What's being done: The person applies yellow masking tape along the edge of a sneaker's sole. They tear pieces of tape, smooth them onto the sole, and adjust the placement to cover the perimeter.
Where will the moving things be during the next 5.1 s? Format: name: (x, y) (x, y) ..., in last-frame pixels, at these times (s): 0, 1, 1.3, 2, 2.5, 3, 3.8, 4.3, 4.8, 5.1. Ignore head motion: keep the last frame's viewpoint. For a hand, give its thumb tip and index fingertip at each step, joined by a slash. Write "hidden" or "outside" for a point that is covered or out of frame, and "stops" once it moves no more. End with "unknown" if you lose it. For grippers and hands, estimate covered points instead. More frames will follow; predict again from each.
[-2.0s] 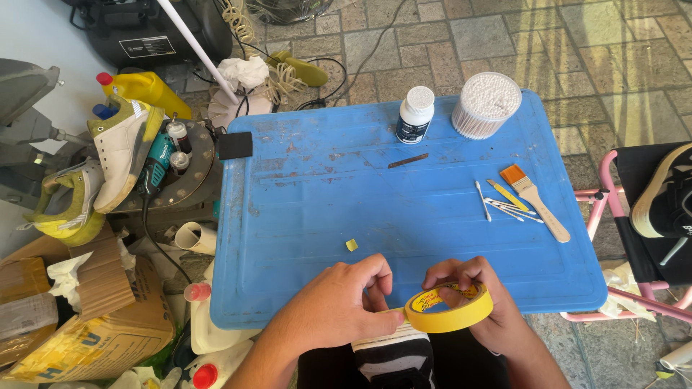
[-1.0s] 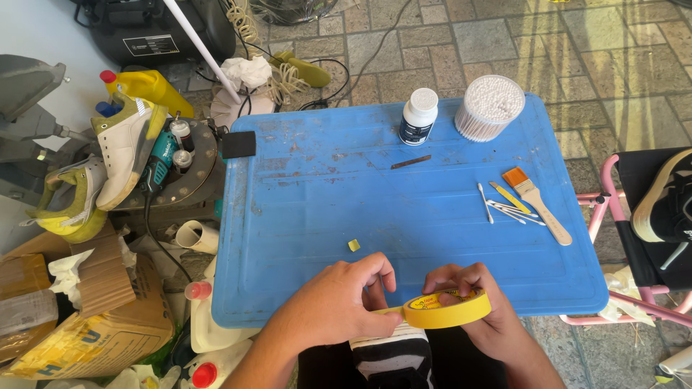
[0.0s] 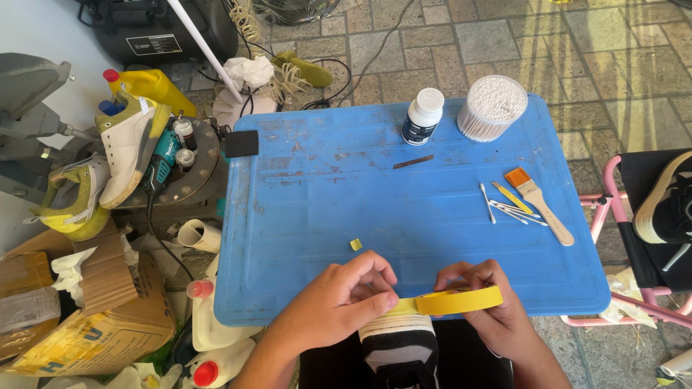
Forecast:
yellow masking tape roll: (460, 299) (408, 317) (399, 319) (408, 327) (405, 327) (407, 321) stops
black and grey star sneaker: (398, 346) (373, 360) (364, 366) stops
strip of yellow masking tape: (402, 306) (353, 318) (342, 326) (351, 330) (347, 329) (345, 324) stops
left hand: (394, 298)/(389, 287) (351, 324)/(349, 302) (339, 334)/(341, 309) (348, 336)/(346, 313) (349, 336)/(345, 308) (351, 333)/(341, 308) stops
right hand: (460, 300)/(471, 290) (413, 321)/(413, 309) (414, 327)/(399, 323) (450, 333)/(414, 328) (446, 332)/(410, 328) (446, 326)/(409, 322) (447, 325)/(409, 321) (445, 326)/(408, 321) stops

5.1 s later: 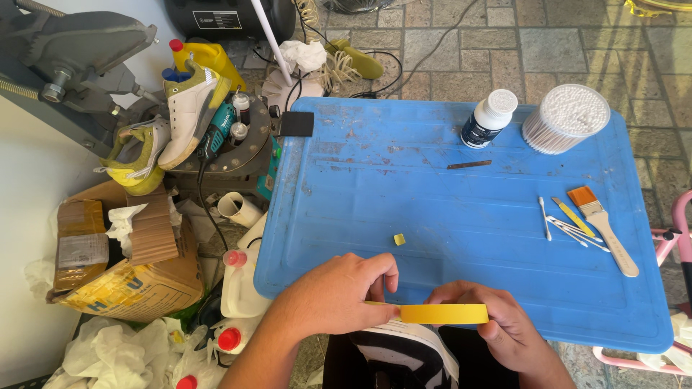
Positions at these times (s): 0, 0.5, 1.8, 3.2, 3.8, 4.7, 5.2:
left hand: (393, 317)/(384, 290) (393, 319)/(384, 289) (396, 311)/(384, 285) (398, 321)/(388, 290) (400, 317)/(386, 287) (398, 323)/(397, 307) (402, 312)/(401, 307)
right hand: (487, 322)/(443, 316) (490, 322)/(446, 318) (497, 322)/(453, 315) (498, 323)/(464, 326) (494, 322)/(462, 325) (488, 318)/(456, 303) (477, 326)/(480, 332)

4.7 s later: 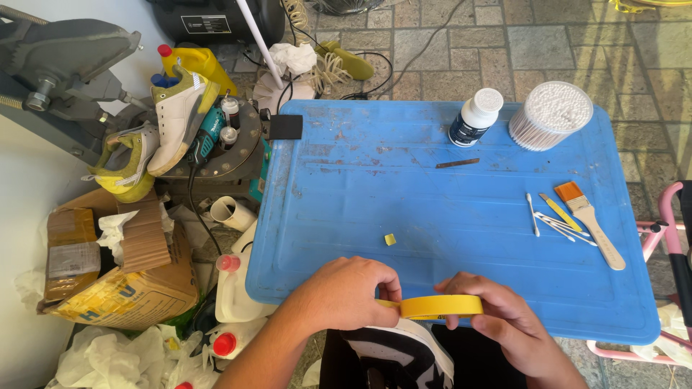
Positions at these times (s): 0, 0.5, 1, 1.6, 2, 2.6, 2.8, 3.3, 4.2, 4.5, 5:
yellow masking tape roll: (441, 307) (444, 317) (437, 330) (427, 335) (426, 326) (425, 314) (424, 311) (430, 313) (474, 224) stops
black and grey star sneaker: (398, 352) (400, 356) (387, 362) (384, 363) (387, 363) (376, 367) (373, 367) (379, 361) (391, 346) (399, 328) (406, 278)
strip of yellow masking tape: (387, 305) (385, 305) hidden hidden hidden (365, 324) (364, 321) (366, 325) (373, 316) (388, 290) (433, 218)
left hand: (391, 323)/(390, 307) (394, 312)/(393, 307) (393, 317)/(389, 314) (383, 324)/(380, 323) (384, 324)/(379, 322) (386, 322)/(379, 320) (387, 318)/(377, 318) (381, 319)/(376, 319) (377, 312)/(378, 307) (395, 289)/(395, 283) (417, 320)/(381, 276)
right hand: (479, 316)/(448, 302) (468, 324)/(472, 330) (433, 376)/(427, 352) outside/(420, 370) (432, 373)/(421, 350) (397, 329)/(400, 320) (397, 322)/(400, 316) (405, 329)/(408, 321) (388, 376)/(386, 315) (390, 353)/(392, 305) (419, 283)/(421, 258)

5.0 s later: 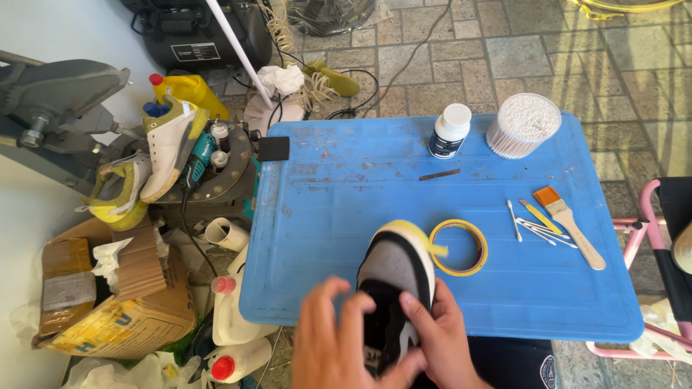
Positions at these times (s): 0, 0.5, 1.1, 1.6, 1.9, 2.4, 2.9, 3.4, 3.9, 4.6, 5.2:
black and grey star sneaker: (394, 294) (341, 275) (349, 260) (353, 230) (352, 221) (349, 210) (349, 209) (353, 210) stops
strip of yellow masking tape: (416, 233) (425, 278) (432, 277) (414, 286) (418, 277) (424, 265) (421, 266) (416, 268) (414, 268) stops
left hand: (403, 336)/(365, 295) (314, 296)/(322, 261) (333, 266)/(336, 229) (360, 202)/(343, 204) (366, 187)/(345, 196) (438, 285)/(399, 267) (414, 270)/(402, 272) (412, 273)/(400, 275) (408, 271)/(393, 279) stops
right hand: (406, 298)/(408, 274) (427, 298)/(433, 266) (444, 289)/(433, 250) (431, 278)/(413, 252) (426, 266)/(411, 238) (433, 251)/(420, 225) (429, 258)/(417, 227) (424, 268)/(418, 228) (422, 270)/(416, 230) (420, 273)/(417, 230) (416, 272)/(418, 230)

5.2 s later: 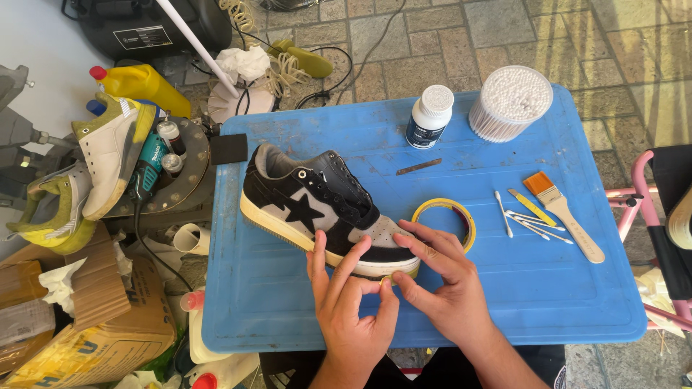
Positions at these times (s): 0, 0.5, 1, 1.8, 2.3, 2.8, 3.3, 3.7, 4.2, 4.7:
left hand: (386, 281)/(374, 293) (385, 281)/(373, 290) (382, 281)/(370, 291) (379, 281)/(368, 290) (381, 280)/(367, 286) (380, 280)/(364, 280) (378, 280)/(366, 283) (378, 278)/(366, 281) stops

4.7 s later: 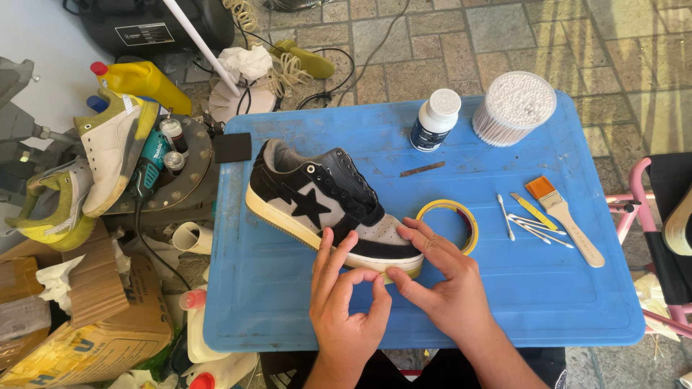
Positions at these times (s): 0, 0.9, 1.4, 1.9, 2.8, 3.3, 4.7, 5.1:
black and grey star sneaker: (333, 210) (333, 210) (332, 211) (331, 210) (332, 211) (333, 208) (315, 233) (316, 223)
strip of yellow masking tape: (387, 277) (386, 278) (384, 278) (391, 276) (390, 274) (392, 279) (382, 289) (385, 264)
left hand: (380, 277)/(370, 277) (361, 281)/(365, 275) (361, 283)/(366, 275) (360, 285)/(366, 274) (383, 285)/(370, 272) (374, 275)/(367, 263) (358, 280)/(336, 261) (350, 273)/(345, 238)
right hand: (393, 278)/(402, 230) (392, 279)/(401, 229) (390, 283)/(403, 226) (389, 283)/(403, 223) (399, 274)/(404, 225) (404, 278)/(403, 226) (414, 252)/(402, 230) (527, 218)/(532, 203)

